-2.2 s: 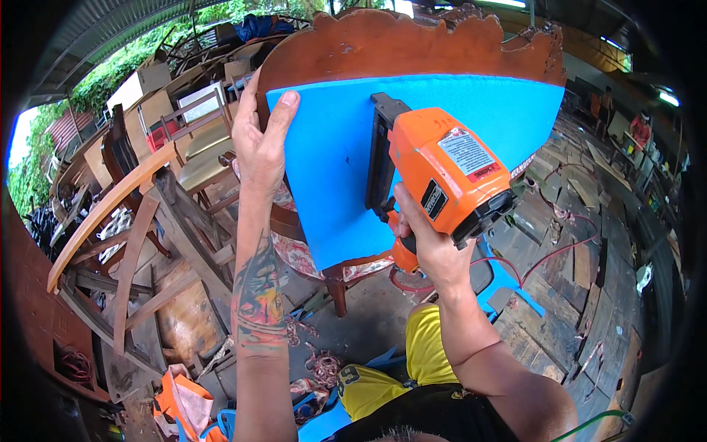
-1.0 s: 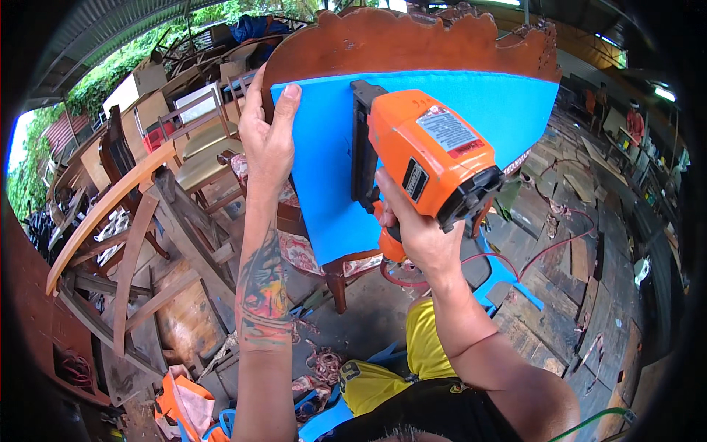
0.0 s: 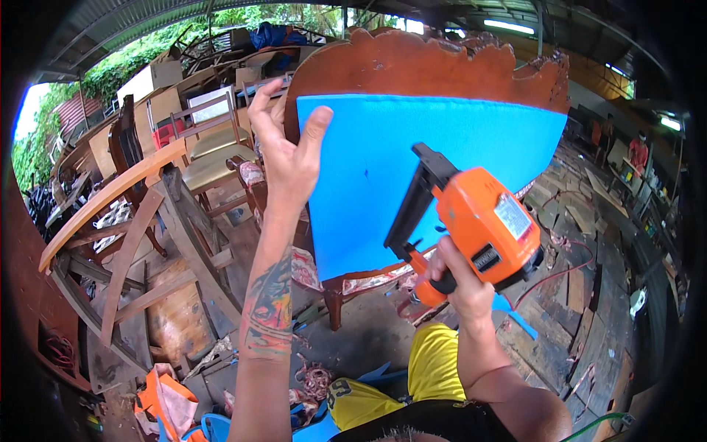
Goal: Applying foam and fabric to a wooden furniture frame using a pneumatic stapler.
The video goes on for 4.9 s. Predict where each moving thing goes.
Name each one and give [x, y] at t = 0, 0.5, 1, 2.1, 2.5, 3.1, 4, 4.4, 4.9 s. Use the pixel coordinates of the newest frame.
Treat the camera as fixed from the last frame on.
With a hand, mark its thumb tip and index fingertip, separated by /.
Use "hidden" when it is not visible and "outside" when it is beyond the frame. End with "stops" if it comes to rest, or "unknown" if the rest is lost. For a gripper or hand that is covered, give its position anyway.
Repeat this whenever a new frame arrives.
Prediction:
orange pneumatic stapler: [466, 227] [487, 217] [433, 195] [404, 172] [433, 210] [553, 268] [462, 299] [430, 308] [415, 303]
blue foam sheet: [409, 166] [416, 163] [368, 168] [354, 178] [369, 168] [386, 182] [407, 171] stops
red air hose: [515, 304] [518, 294] [513, 302] [508, 309] [513, 310] [462, 322] [527, 295] [524, 296] [500, 290]
left hand: [329, 107]/[281, 77] [382, 157]/[390, 157] [330, 103]/[305, 74] [330, 102]/[304, 77] [327, 104]/[301, 78] [320, 102]/[287, 101] [446, 319]/[437, 319] [419, 331]/[410, 326] [398, 321]/[388, 314]
right hand: [432, 246]/[432, 242] [464, 225]/[460, 206] [395, 227]/[397, 209] [358, 196]/[371, 178] [395, 240]/[397, 226] [557, 259]/[553, 257] [466, 290]/[463, 293] [431, 298]/[427, 301] [433, 322]/[425, 331]

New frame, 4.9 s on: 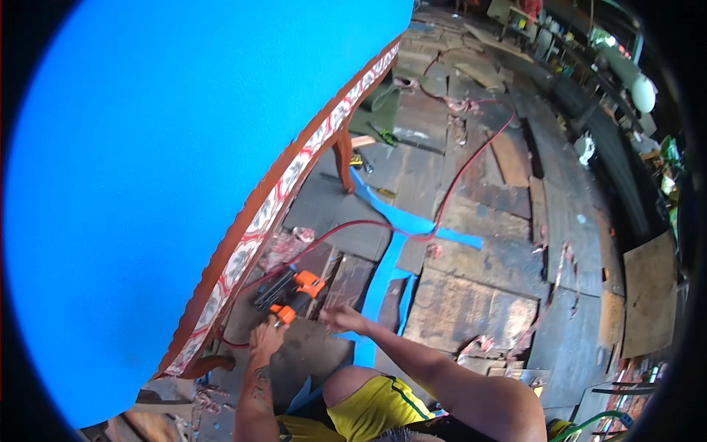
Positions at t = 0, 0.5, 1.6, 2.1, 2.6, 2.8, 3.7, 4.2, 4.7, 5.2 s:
blue foam sheet: [166, 166] [166, 166] [166, 166] [166, 166] [127, 169] [130, 159] [137, 122] [128, 153] [128, 172] [127, 189]
red air hose: [398, 229] [379, 227] [338, 236] stops
left hand: [286, 325]/[272, 319] [292, 336]/[284, 332] [288, 384]/[256, 379] unknown
right hand: [325, 310]/[326, 318] [366, 375]/[376, 342] [363, 346]/[374, 322] [345, 317]/[353, 300] [335, 317]/[343, 300] [334, 317]/[341, 300] [344, 307]/[353, 288] [336, 316]/[343, 297] [338, 320]/[345, 304] [339, 317]/[348, 303]

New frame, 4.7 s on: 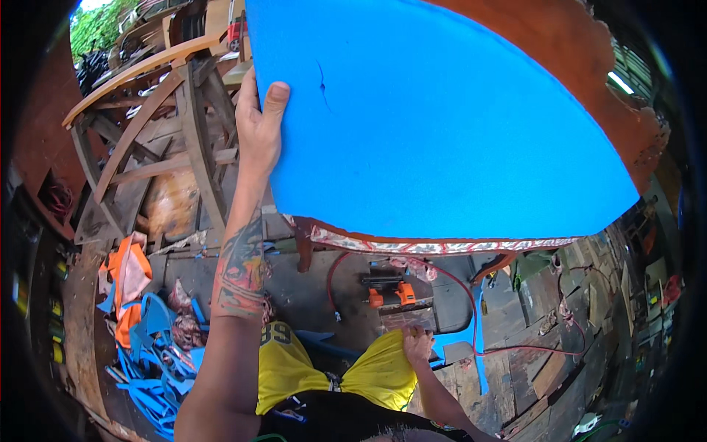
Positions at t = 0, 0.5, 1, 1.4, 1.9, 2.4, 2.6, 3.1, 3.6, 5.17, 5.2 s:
blue foam sheet: [431, 133] [417, 136] [410, 141] [410, 147] [409, 154] [408, 162] [414, 159] [420, 174] [423, 168] [455, 163] [454, 162]
left hand: [285, 86]/[275, 62] [285, 106]/[275, 79] [286, 105]/[270, 81] [285, 107]/[268, 83] [270, 111]/[258, 87] [277, 130]/[264, 107] [282, 131]/[271, 109] [300, 126]/[283, 96] [316, 136]/[293, 93] [324, 144]/[306, 97] [324, 145]/[306, 96]
right hand: [403, 329]/[412, 327] [406, 329]/[414, 329] [401, 327]/[410, 327] [400, 326]/[410, 325] [399, 326]/[408, 325] [391, 328]/[400, 324] [382, 324]/[393, 319] [363, 318]/[370, 311] [362, 315]/[372, 310] [325, 366]/[348, 349] [325, 362]/[347, 344]

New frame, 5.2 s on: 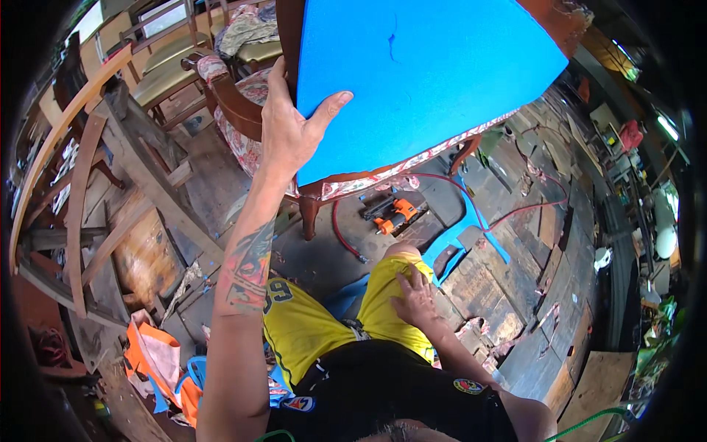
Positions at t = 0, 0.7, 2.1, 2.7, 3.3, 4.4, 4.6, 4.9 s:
blue foam sheet: [405, 77] [383, 95] [375, 112] [381, 113] [386, 109] [420, 68] [420, 84] [415, 97]
left hand: [351, 95]/[295, 57] [310, 162]/[339, 150] [299, 163]/[323, 159] [297, 165]/[324, 158] [297, 158]/[322, 147] [385, 173]/[390, 168] [395, 180]/[393, 176] [398, 184]/[389, 178]
right hand: [393, 300]/[402, 273] [386, 282]/[396, 261] [392, 276]/[401, 257] [330, 221]/[334, 192] [313, 193]/[321, 154] [342, 196]/[357, 165] [345, 194]/[358, 166] [340, 190]/[349, 167]

